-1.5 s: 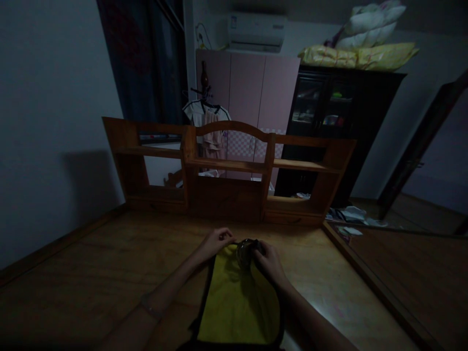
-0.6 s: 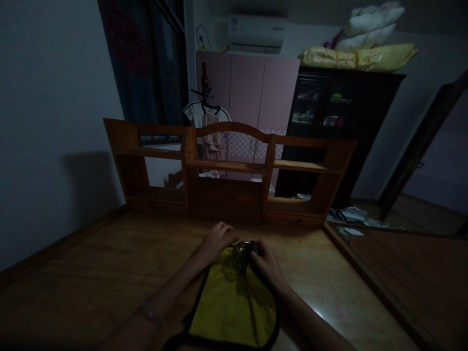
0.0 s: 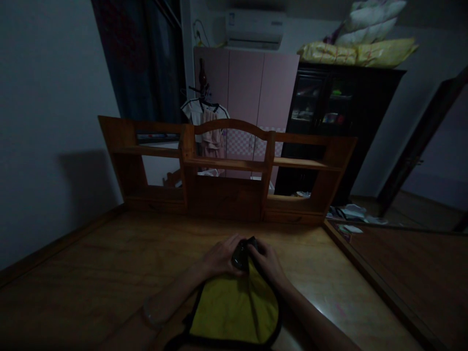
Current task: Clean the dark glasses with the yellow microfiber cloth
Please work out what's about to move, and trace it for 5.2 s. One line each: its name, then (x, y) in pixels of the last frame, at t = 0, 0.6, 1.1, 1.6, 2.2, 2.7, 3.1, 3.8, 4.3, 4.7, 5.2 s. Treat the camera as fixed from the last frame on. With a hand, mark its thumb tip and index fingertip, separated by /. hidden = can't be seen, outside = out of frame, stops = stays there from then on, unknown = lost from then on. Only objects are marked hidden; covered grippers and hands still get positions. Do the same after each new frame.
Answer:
right hand: (250, 245)/(246, 245) (249, 255)/(247, 240) (250, 247)/(247, 242) (253, 243)/(247, 243) (251, 246)/(246, 243) (253, 249)/(247, 244) stops

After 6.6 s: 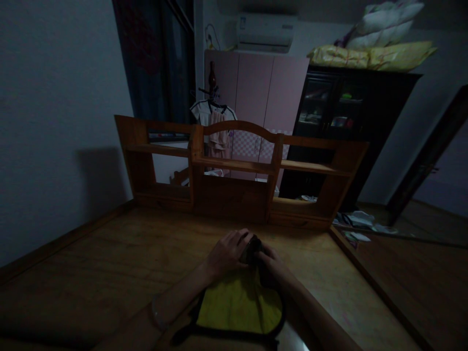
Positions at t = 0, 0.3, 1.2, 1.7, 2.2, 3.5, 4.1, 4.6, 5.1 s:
small dark glass: (249, 250) (247, 245) (252, 252) (249, 249) (242, 238) (250, 256) (252, 254) (253, 254) (251, 251)
yellow microfiber cloth: (241, 296) (241, 299) (241, 299) (241, 301) (237, 300) (238, 306) (238, 304) (242, 299) (242, 298)
left hand: (254, 269)/(254, 235) (252, 263)/(250, 231) (255, 272)/(259, 240) (256, 268)/(254, 235) (249, 251)/(242, 224) (255, 272)/(259, 242) (256, 274)/(259, 239) (250, 268)/(261, 238) (251, 263)/(254, 236)
right hand: (257, 253)/(253, 244) (254, 250)/(251, 246) (256, 251)/(254, 244) (258, 250)/(257, 253) (254, 249)/(249, 250) (250, 253)/(249, 245) (260, 250)/(255, 250) stops

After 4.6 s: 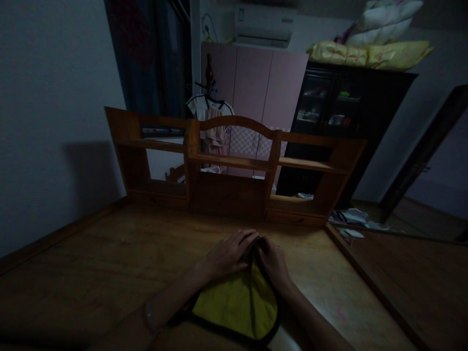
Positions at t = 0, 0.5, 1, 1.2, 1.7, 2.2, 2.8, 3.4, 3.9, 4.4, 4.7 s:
right hand: (258, 247)/(254, 242) (254, 248)/(251, 243) (254, 251)/(249, 243) (252, 249)/(249, 241) (253, 249)/(251, 247) (254, 251)/(248, 244) (253, 248)/(249, 243) (252, 249)/(248, 241) (251, 259)/(248, 242) (249, 258)/(248, 241) (250, 253)/(247, 240)

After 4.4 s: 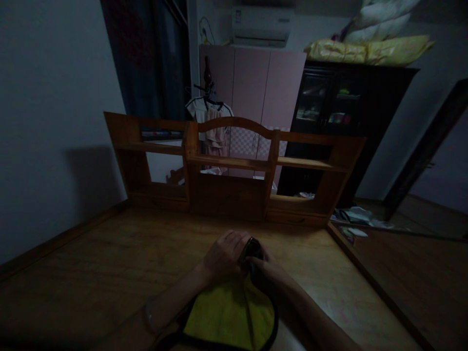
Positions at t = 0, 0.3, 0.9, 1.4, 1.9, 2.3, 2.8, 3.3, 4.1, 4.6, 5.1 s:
yellow microfiber cloth: (233, 304) (233, 303) (233, 302) (234, 296) stops
left hand: (248, 262)/(252, 237) (249, 264)/(252, 239) (255, 271)/(253, 236) (243, 248)/(254, 237) (247, 253)/(260, 244) (254, 266)/(256, 237) (253, 264)/(249, 230) (252, 264)/(248, 230) (256, 273)/(253, 235) (253, 265)/(251, 231) (252, 266)/(253, 235)
right hand: (249, 260)/(248, 242) (250, 254)/(247, 241) (254, 250)/(249, 244) (251, 254)/(250, 237) (257, 248)/(254, 236) (257, 250)/(252, 249) (257, 243)/(249, 245) (251, 247)/(248, 243) (256, 249)/(254, 255) (254, 251)/(250, 241) (251, 250)/(248, 246)

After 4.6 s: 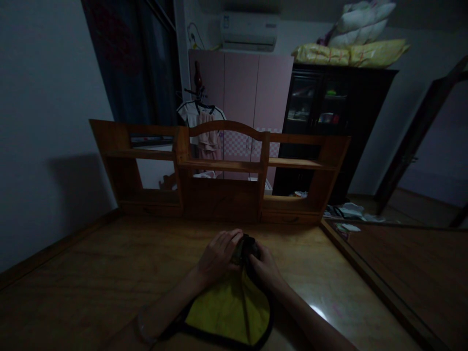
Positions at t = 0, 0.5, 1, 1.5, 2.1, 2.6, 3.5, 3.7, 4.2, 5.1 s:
left hand: (247, 267)/(244, 234) (246, 268)/(246, 238) (245, 267)/(247, 239) (244, 263)/(242, 232) (248, 278)/(247, 240) (247, 277)/(247, 239) (246, 271)/(247, 240) (247, 273)/(248, 241) (248, 277)/(249, 242) (247, 273)/(246, 238)
right hand: (248, 253)/(244, 244) (245, 253)/(241, 249) (246, 253)/(244, 253) (246, 250)/(245, 251) (244, 254)/(244, 259) (246, 254)/(247, 263) (245, 254)/(240, 249) (246, 254)/(241, 249) (248, 254)/(242, 251) (247, 252)/(243, 253)

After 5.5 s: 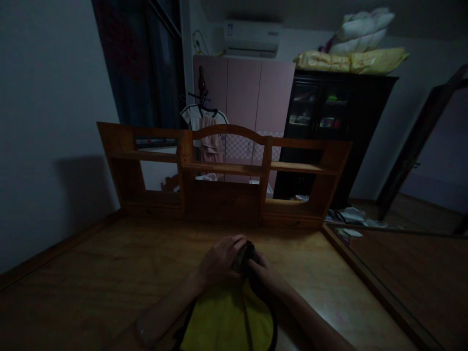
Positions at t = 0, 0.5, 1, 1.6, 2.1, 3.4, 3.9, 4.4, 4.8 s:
yellow microfiber cloth: (230, 310) (231, 311) (231, 309) (232, 310) (231, 310) (232, 309) (231, 301) stops
left hand: (246, 272)/(247, 241) (244, 268)/(252, 249) (249, 281)/(250, 246) (248, 280)/(250, 247) (248, 280)/(251, 247) (250, 280)/(248, 241) (245, 263)/(243, 236) (243, 266)/(244, 237) (246, 272)/(246, 239)
right hand: (246, 259)/(241, 253) (247, 257)/(244, 251) (250, 258)/(248, 266) (249, 262)/(244, 254) (248, 260)/(244, 254) (252, 253)/(246, 260) (250, 251)/(246, 249) unknown

